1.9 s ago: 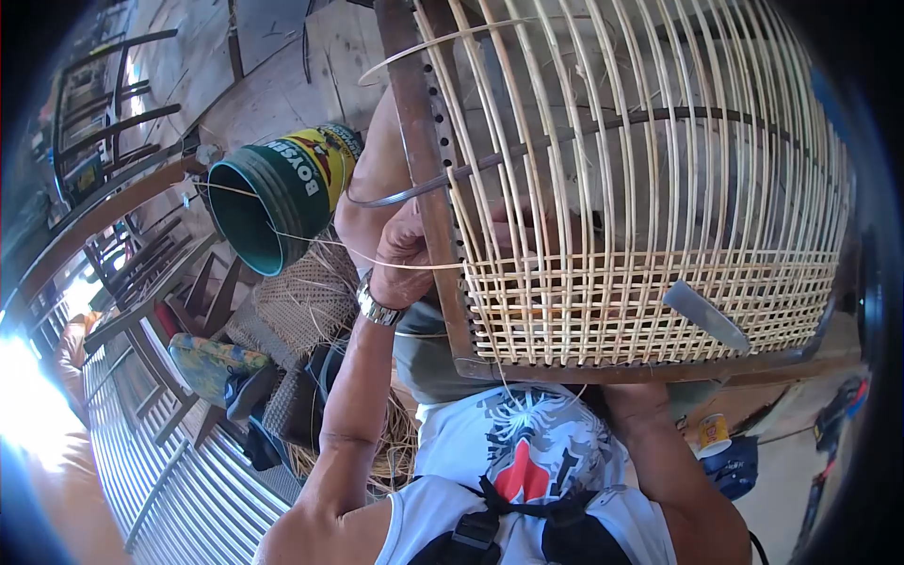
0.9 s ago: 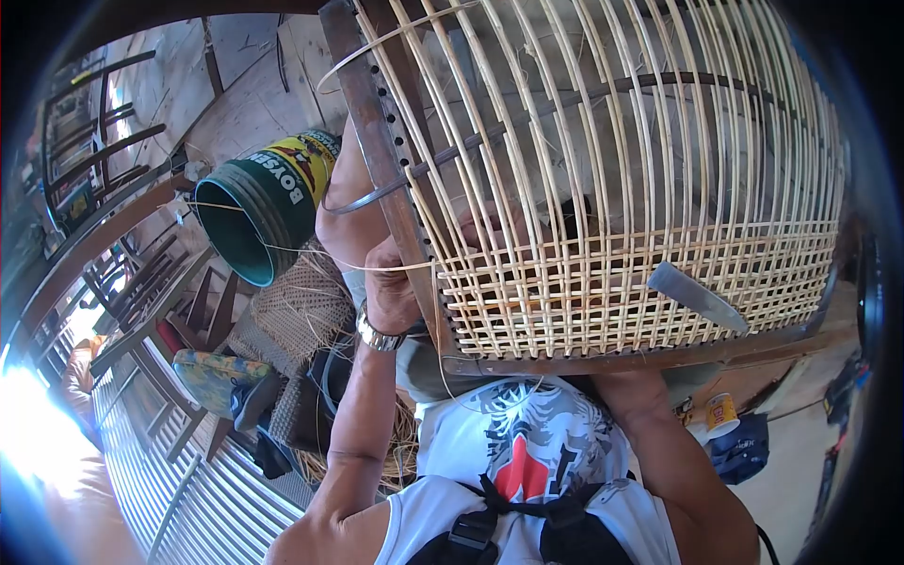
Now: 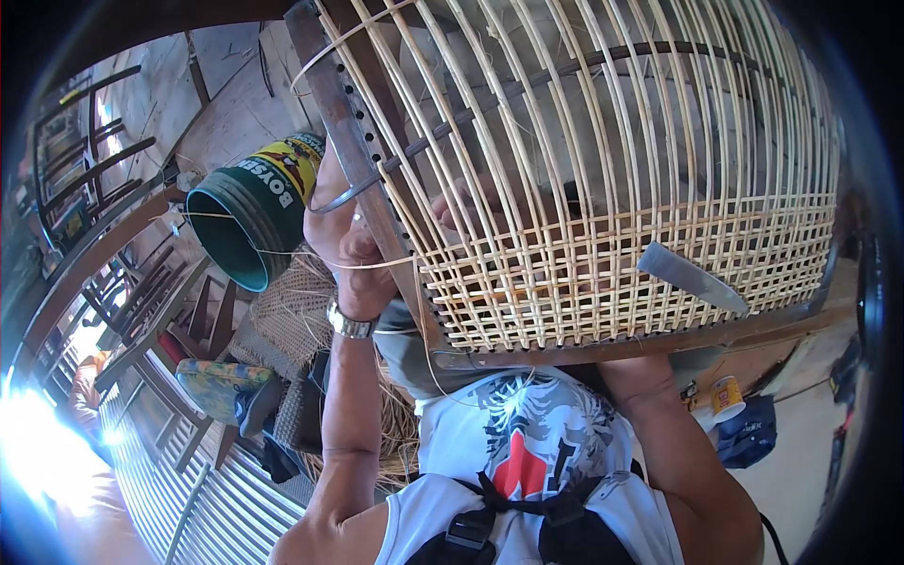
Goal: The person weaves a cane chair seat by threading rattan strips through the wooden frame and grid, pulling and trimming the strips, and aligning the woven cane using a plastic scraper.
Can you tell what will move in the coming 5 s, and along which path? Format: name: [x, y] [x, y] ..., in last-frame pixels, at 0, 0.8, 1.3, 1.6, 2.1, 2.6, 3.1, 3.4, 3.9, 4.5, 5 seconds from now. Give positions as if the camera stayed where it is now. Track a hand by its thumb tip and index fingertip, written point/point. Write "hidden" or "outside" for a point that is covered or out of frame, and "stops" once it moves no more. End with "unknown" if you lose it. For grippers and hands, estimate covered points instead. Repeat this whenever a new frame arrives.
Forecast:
left hand: [407, 251]/[402, 230] [357, 202]/[356, 181] [389, 219]/[359, 187] [409, 246]/[411, 226] [421, 254]/[414, 231] [364, 217]/[358, 186] [403, 239]/[393, 212] [386, 237]/[389, 212] [419, 257]/[423, 217] [400, 238]/[402, 214] [419, 250]/[424, 228]

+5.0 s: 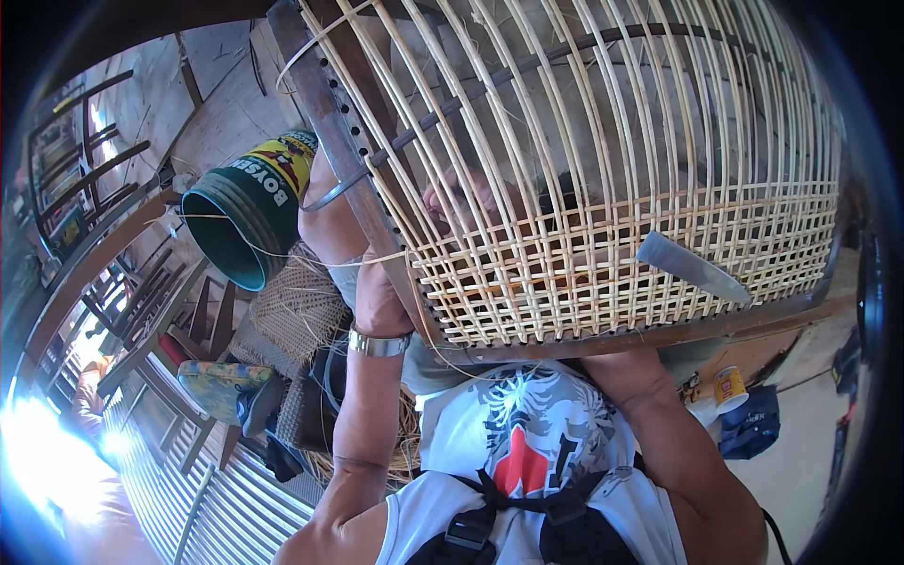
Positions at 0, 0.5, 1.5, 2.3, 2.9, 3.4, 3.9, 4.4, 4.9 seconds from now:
long thin rattan strip: [435, 353] [435, 354] [434, 349] [433, 346] [440, 347] [454, 348] [474, 361] [487, 344] [418, 268]
left hand: [413, 245]/[418, 222] [396, 235]/[385, 199] [359, 173]/[368, 153] [347, 172]/[363, 145] [337, 205]/[351, 176] [393, 209]/[404, 185] [351, 219]/[387, 173] [368, 211]/[390, 178] [345, 200]/[384, 200]

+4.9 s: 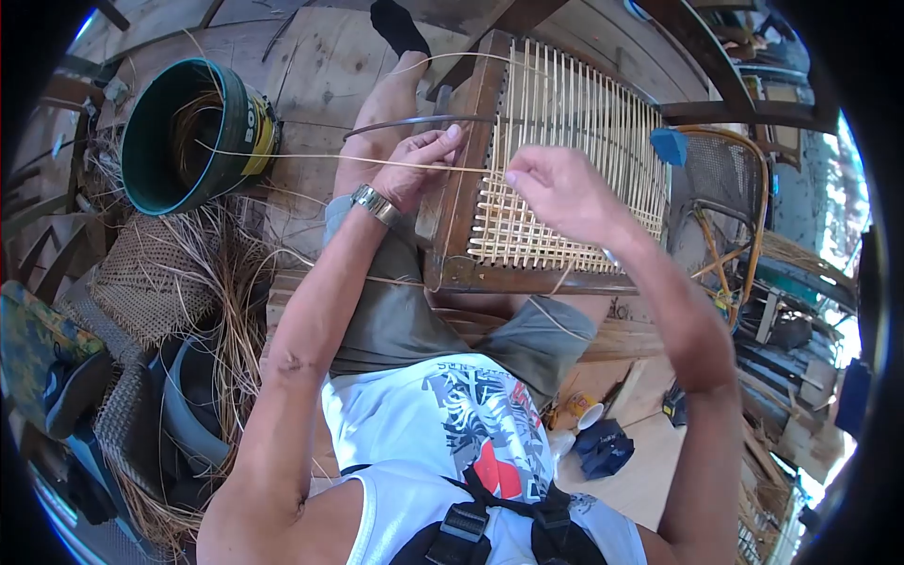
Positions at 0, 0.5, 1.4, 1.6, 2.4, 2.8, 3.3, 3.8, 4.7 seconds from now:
long thin rattan strip: [506, 175] [540, 178] [532, 174] [528, 194] [453, 250] [480, 189] [517, 286] [569, 184] [571, 193]
left hand: [452, 128]/[458, 148] [458, 165]/[465, 144] [455, 181]/[459, 185] [451, 183]/[464, 183] [440, 228]/[437, 228] [451, 212]/[466, 220] [488, 298]/[488, 301] [430, 160]/[406, 173] [424, 156]/[410, 141]
right hand: [520, 169]/[520, 177] [555, 179]/[554, 190] [564, 165]/[558, 180] [564, 174]/[558, 190] [495, 280]/[494, 259] [505, 278]/[492, 266] [522, 203]/[513, 207] [636, 201]/[647, 211] [671, 228]/[675, 239]

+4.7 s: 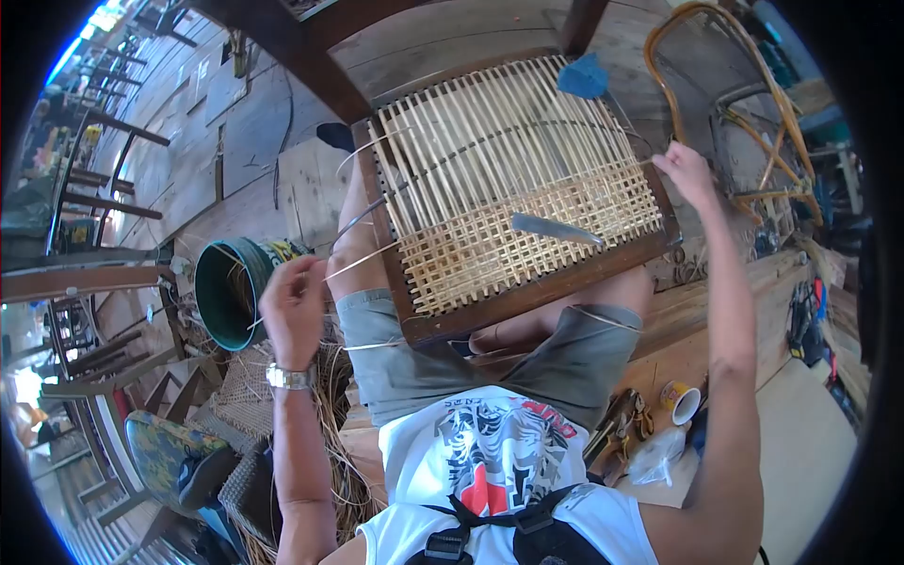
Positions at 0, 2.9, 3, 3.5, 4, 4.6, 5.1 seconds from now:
long thin rattan strip: [537, 192] [593, 317] [588, 312] [590, 161] [578, 171] stops
black and yellow handled awl: hidden hidden hidden [612, 418] [293, 241] [307, 215] [363, 238]
left hand: [323, 268]/[315, 261] [588, 471]/[591, 465] [589, 471]/[593, 465] [597, 424]/[614, 402] [301, 235]/[299, 224] [327, 213]/[321, 199] [375, 238]/[367, 223]

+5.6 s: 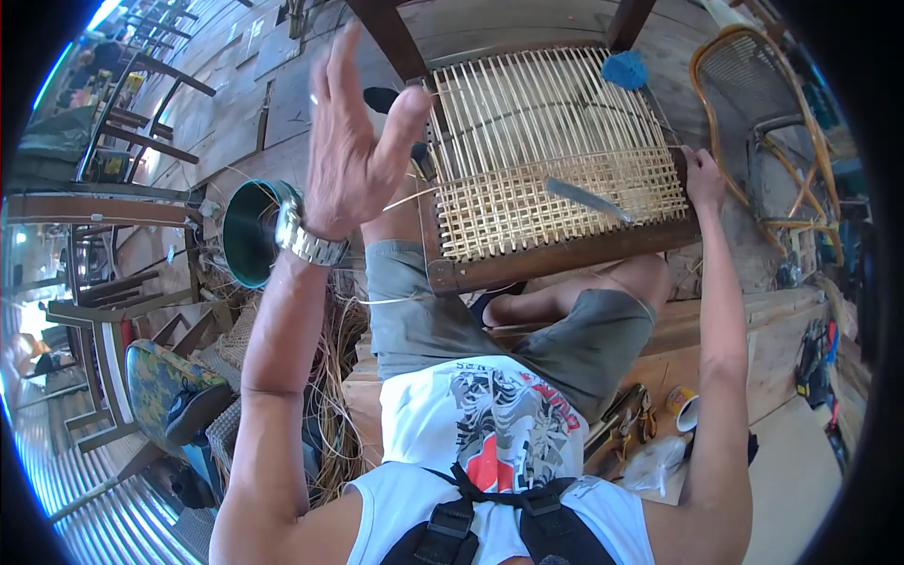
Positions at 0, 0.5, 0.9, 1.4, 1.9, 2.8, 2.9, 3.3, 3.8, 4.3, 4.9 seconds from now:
long thin rattan strip: [614, 151] [633, 151] [715, 213] [563, 320] [483, 320] [512, 302] [524, 302] [520, 291] [529, 287] [526, 278] [536, 234]
left hand: [435, 109]/[367, 28] [502, 107]/[468, 41] [475, 252]/[451, 184] [465, 342]/[471, 330] [487, 337]/[479, 318] [489, 303]/[497, 290] [492, 306]/[495, 305] [461, 318]/[458, 324] [476, 328]/[479, 335] [479, 323]/[480, 327] [528, 225]/[528, 217]
right hand: [685, 146]/[694, 163] [684, 148]/[693, 164] [759, 225]/[765, 236] [644, 305]/[644, 305] [507, 321]/[510, 320] [537, 297]/[540, 295] [562, 288]/[563, 287] [572, 264]/[578, 263] [579, 240]/[585, 244] [581, 222]/[579, 225] [534, 238]/[541, 234]

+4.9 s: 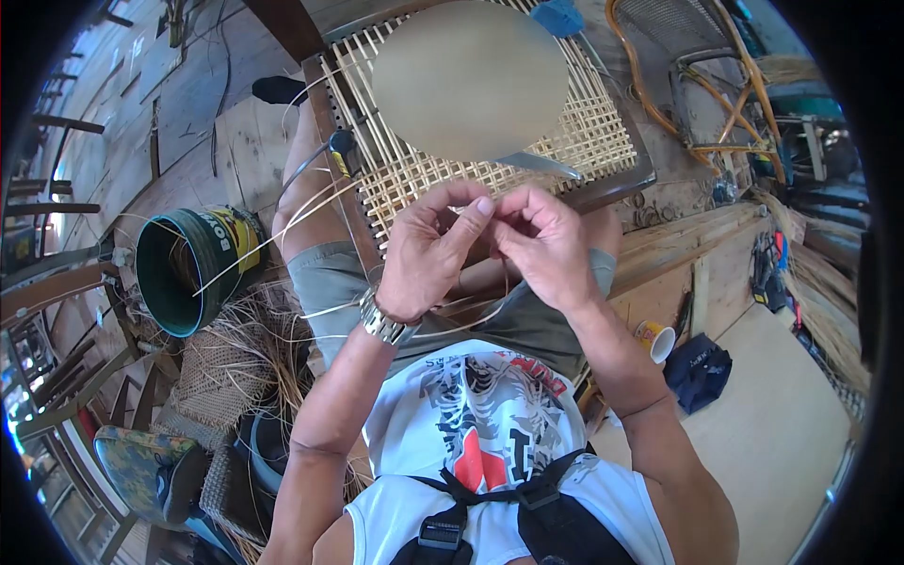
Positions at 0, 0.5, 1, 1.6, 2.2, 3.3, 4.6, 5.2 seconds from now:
long thin rattan strip: [487, 216] [594, 325] [613, 304] [562, 259] [578, 272] [576, 230] [581, 279] [592, 275]
yellow and green pruning shears: hidden hidden [637, 404] [613, 383] [670, 318] [623, 380] [647, 365] hidden
small flat-bladed knife: [595, 372] [595, 372] [595, 372] [595, 372] [595, 372] [595, 372] [569, 307] [573, 298]
left hand: [478, 209]/[473, 197] [568, 346]/[562, 330] [607, 320]/[604, 315] [544, 287]/[545, 288] [554, 304]/[554, 303] [556, 265]/[558, 260] [555, 297]/[560, 302] [561, 303]/[568, 303]
right hand: [487, 222]/[493, 215] [620, 269]/[622, 267] [625, 341]/[639, 332] [594, 388]/[616, 366] [629, 322]/[607, 284] [594, 384]/[621, 377] [578, 310]/[560, 282] [581, 299]/[570, 285]

